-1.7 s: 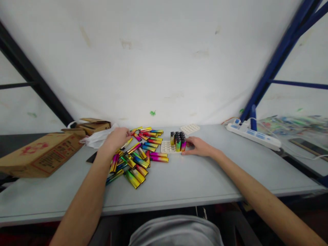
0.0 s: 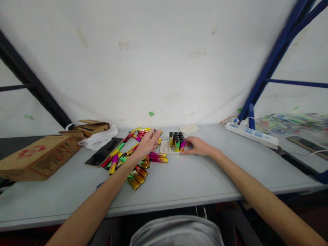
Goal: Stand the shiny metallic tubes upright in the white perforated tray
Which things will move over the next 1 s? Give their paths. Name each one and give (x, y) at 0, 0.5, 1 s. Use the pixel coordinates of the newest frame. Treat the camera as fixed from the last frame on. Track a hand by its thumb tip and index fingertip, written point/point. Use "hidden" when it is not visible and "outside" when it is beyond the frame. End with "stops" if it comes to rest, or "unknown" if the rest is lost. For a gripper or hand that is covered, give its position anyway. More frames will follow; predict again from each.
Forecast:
left hand: (163, 130)/(157, 138) (160, 135)/(156, 142) (165, 137)/(162, 139)

